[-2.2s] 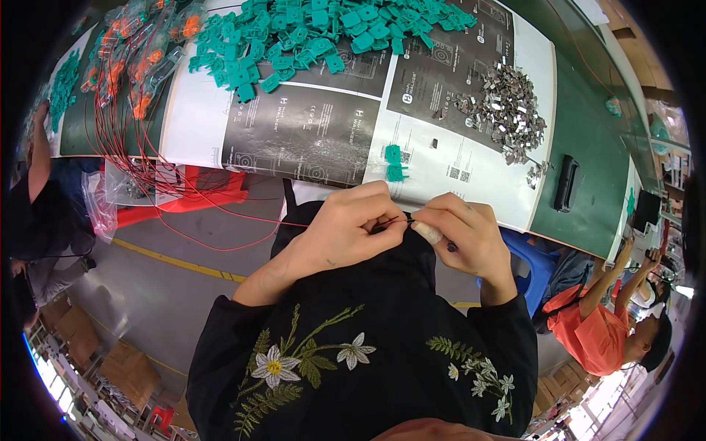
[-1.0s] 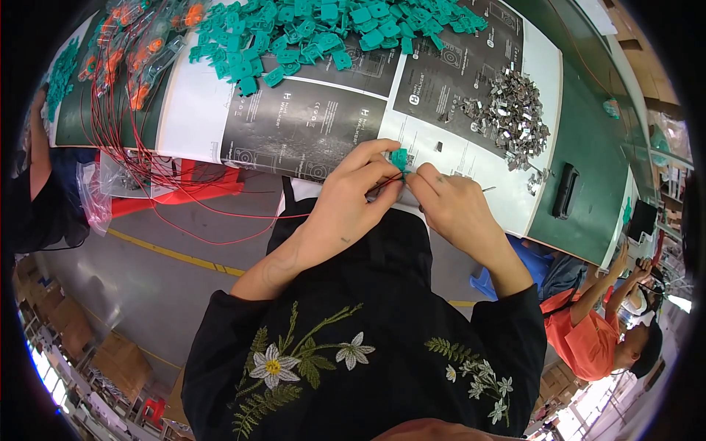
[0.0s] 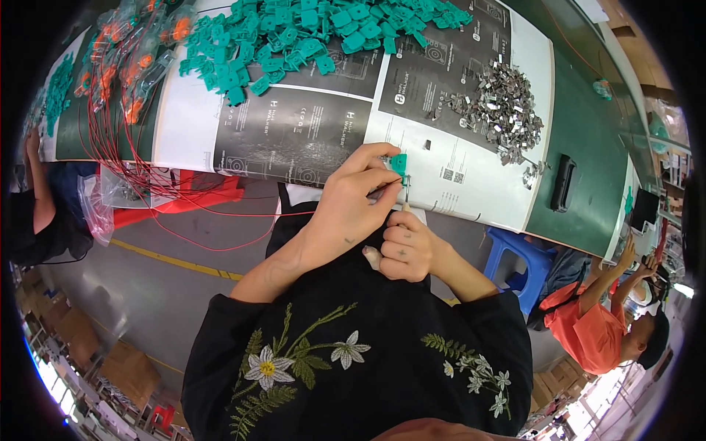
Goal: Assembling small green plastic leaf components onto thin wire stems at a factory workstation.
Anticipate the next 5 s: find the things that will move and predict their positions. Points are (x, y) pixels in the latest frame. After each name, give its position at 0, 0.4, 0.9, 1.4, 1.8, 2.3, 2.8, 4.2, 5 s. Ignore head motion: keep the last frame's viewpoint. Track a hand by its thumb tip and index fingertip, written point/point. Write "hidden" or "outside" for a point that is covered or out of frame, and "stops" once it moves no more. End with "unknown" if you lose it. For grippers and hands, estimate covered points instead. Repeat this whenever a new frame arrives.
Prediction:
green plastic housing: (398, 165) (398, 167) (398, 167) (399, 166) (399, 167) (398, 165) (401, 165) (408, 172) (402, 185)
small screwdriver: (405, 215) (394, 214) (448, 190) (430, 187) (502, 165) (455, 161) (444, 204) (452, 196) (452, 198)
thin red and black wire: (281, 215) (280, 220) (274, 226) (279, 228) (280, 221) (279, 234) (285, 225) (268, 206) (275, 233)
small metal clip: (428, 144) (428, 144) (428, 144) (428, 144) (428, 144) (428, 142) (413, 175) hidden hidden
left hand: (396, 188)/(397, 181) (395, 190)/(396, 182) (391, 187)/(395, 179) (392, 187)/(396, 179) (397, 187)/(399, 180) (397, 183)/(398, 172) (397, 180)/(399, 168) (399, 190)/(405, 179) (402, 198)/(410, 171)
right hand: (367, 249)/(395, 259) (364, 236)/(384, 253) (526, 174)/(486, 206) (480, 173)/(443, 200) (484, 151)/(474, 154) (443, 156)/(432, 140) (423, 183)/(423, 171) (433, 200)/(420, 179) (431, 203)/(420, 181)

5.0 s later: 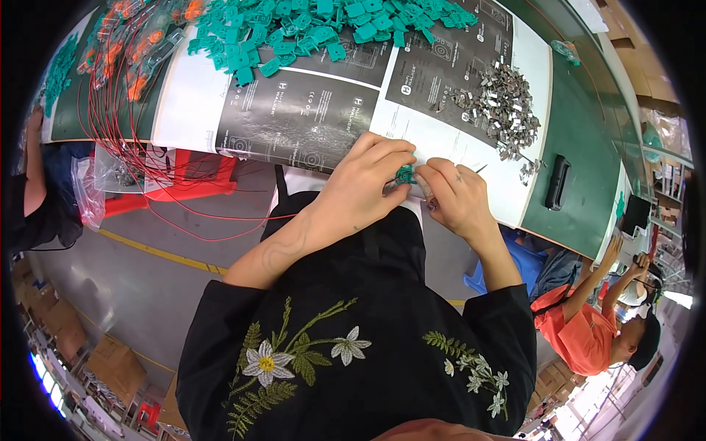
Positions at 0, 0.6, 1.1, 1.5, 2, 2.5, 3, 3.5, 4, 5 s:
small screwdriver: (452, 190) (451, 191) (444, 192) (414, 206) (405, 204) (451, 197) (435, 180) (456, 175) (449, 173) (440, 199)
thin red and black wire: (274, 217) (274, 220) (257, 226) (253, 226) (263, 203) (260, 203) (258, 201) (275, 211) (276, 210) (270, 213)
left hand: (403, 187)/(413, 160) (402, 187)/(410, 162) (399, 189)/(408, 170) (388, 195)/(400, 176) (377, 197)/(397, 177) (377, 196)/(399, 178) (379, 197)/(393, 175) (400, 189)/(404, 168) (398, 189)/(404, 165) (395, 201)/(392, 180)
right hand: (430, 194)/(422, 171) (430, 199)/(422, 174) (433, 195)/(434, 181) (385, 240)/(415, 249) (377, 230)/(399, 242) (511, 218)/(476, 225) (453, 167)/(448, 204) (525, 151)/(490, 183) (504, 134)/(478, 178) (407, 189)/(401, 186)

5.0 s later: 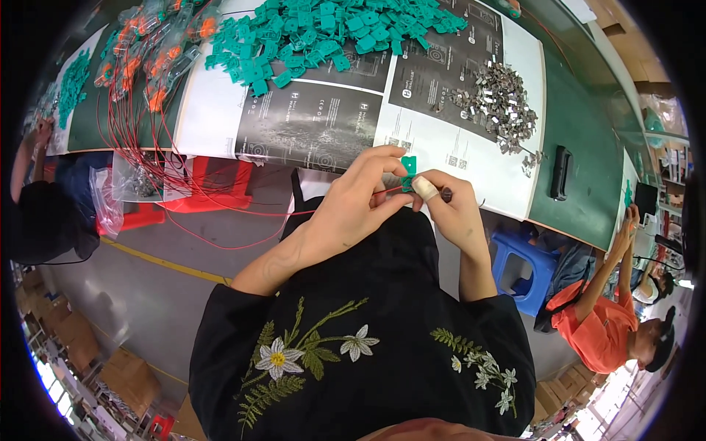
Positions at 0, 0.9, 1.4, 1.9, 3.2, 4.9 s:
green plastic housing: (408, 173) (393, 164) (395, 166) (399, 183) (394, 249) (547, 8)
small screwdriver: (446, 194) (423, 201) (434, 202) (449, 201) (425, 257) hidden
thin red and black wire: (287, 214) (284, 207) (279, 213) (272, 203) (247, 254) outside
left hand: (403, 198)/(399, 177) (389, 184)/(392, 172) (383, 184)/(385, 176) (389, 197)/(396, 181) (385, 259)/(391, 245) (309, 1)/outside
right hand: (414, 186)/(408, 185) (404, 179)/(402, 177) (407, 180)/(407, 175) (415, 188)/(405, 196) (393, 263)/(396, 254) (609, 53)/(600, 49)

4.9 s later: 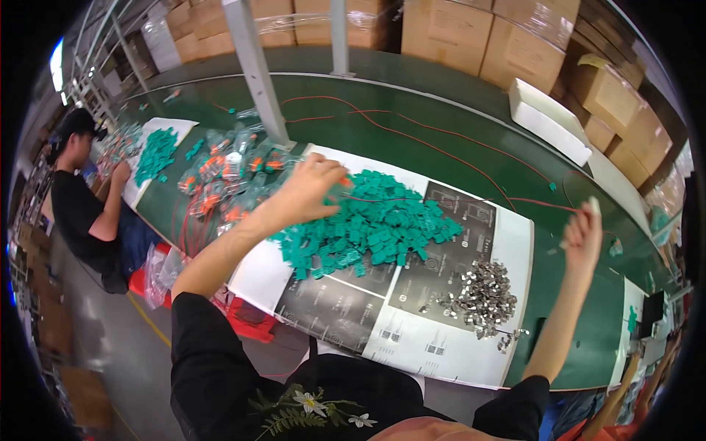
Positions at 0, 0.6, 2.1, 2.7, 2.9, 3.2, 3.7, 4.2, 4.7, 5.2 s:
green plastic housing: hidden hidden hidden (376, 284) (393, 324) (398, 338) (398, 329) (395, 336) stops
small screwdriver: hidden (439, 380) (393, 390) (414, 363) (419, 355) (427, 344) (465, 329) (455, 355) (440, 368) (422, 380)
thin red and black wire: (485, 200) (375, 377) (286, 385) (267, 376) (267, 375) (279, 371) (302, 352) (307, 343) (305, 353) (307, 353)
small metal clip: hidden hidden hidden hidden hidden hidden hidden (430, 344) (412, 355) (401, 359)
bagged orange and green device: (334, 186) (269, 202) stops
left hand: (344, 207)/(360, 173) (348, 371)/(359, 362) (367, 359)/(372, 355) (348, 356)/(352, 351) (355, 357)/(362, 352) (379, 356)/(385, 351) (388, 357)/(391, 351) (386, 364)/(390, 356) (382, 359)/(384, 350) (384, 366)/(386, 359)
right hand: (585, 204)/(577, 205) (412, 379)/(400, 382) (376, 367)/(381, 362) (381, 295)/(390, 289) (402, 331)/(408, 324) (413, 344)/(407, 329) (467, 323)/(463, 304) (440, 347)/(439, 338) (417, 359)/(414, 350) (404, 366)/(408, 358)

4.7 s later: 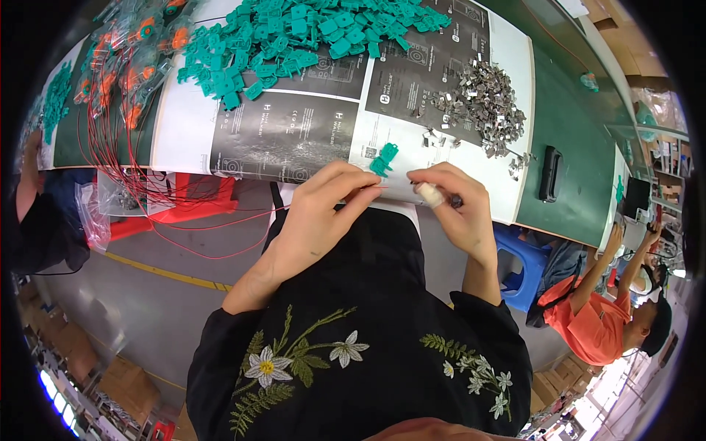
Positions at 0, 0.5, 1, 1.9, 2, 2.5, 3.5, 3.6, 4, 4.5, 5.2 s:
small screwdriver: (453, 200) (434, 218) (424, 234) (429, 237) (428, 248) (410, 213) (424, 226) (418, 230) (399, 213) (391, 212) (435, 190)
thin red and black wire: (265, 212) (267, 210) (268, 209) (261, 192) (261, 210) (256, 207) (257, 232) (264, 236) (273, 210) stops
small metal clip: (413, 182) (400, 190) (391, 206) (388, 212) (387, 213) hidden hidden hidden hidden hidden hidden
left hand: (374, 192)/(374, 179) (379, 203)/(381, 192) (377, 206)/(380, 196) (375, 213)/(384, 206) (372, 217)/(379, 210) (373, 181)/(375, 174) (384, 185)/(384, 177) (386, 190)/(387, 181) stops
right hand: (421, 187)/(414, 174) (406, 200)/(410, 188) (403, 207)/(404, 197) (397, 220)/(396, 207) (400, 223)/(397, 211) (406, 204)/(395, 180) (394, 209)/(422, 222) (374, 235)/(409, 246) (368, 242)/(393, 258) (367, 238)/(389, 251) (486, 160)/(461, 206)

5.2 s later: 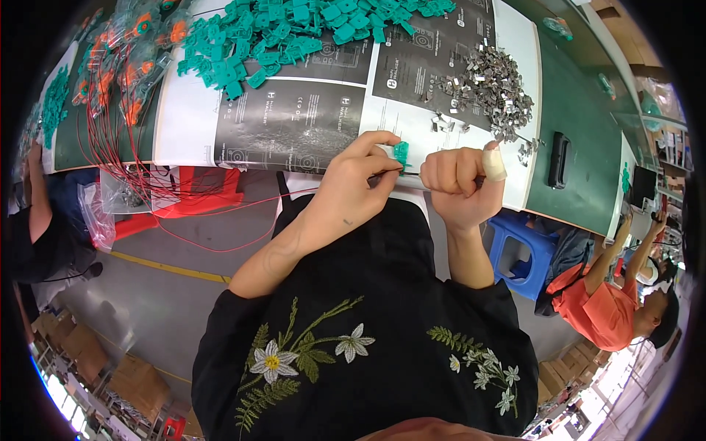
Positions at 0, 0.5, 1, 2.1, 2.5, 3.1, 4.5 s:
green plastic housing: (400, 154) (399, 154) (392, 136) (398, 134) (397, 132) (399, 135) (401, 148)
small screwdriver: (447, 175) (486, 168) (462, 140) (442, 164) (436, 168) stops
thin red and black wire: (281, 195) (278, 197) (271, 229) (277, 207) (279, 202) (276, 202) (279, 188)
left hand: (392, 174)/(397, 168) (393, 173)/(398, 164) (391, 156)/(394, 147) (395, 152)/(400, 140) (396, 152)/(399, 140) (402, 155)/(409, 139) (401, 164)/(405, 141)
right hand: (498, 145)/(473, 191) (490, 137)/(484, 160) (443, 134)/(438, 121) (418, 148)/(420, 138) (418, 154)/(417, 143) (423, 159)/(421, 145) (428, 158)/(423, 148)

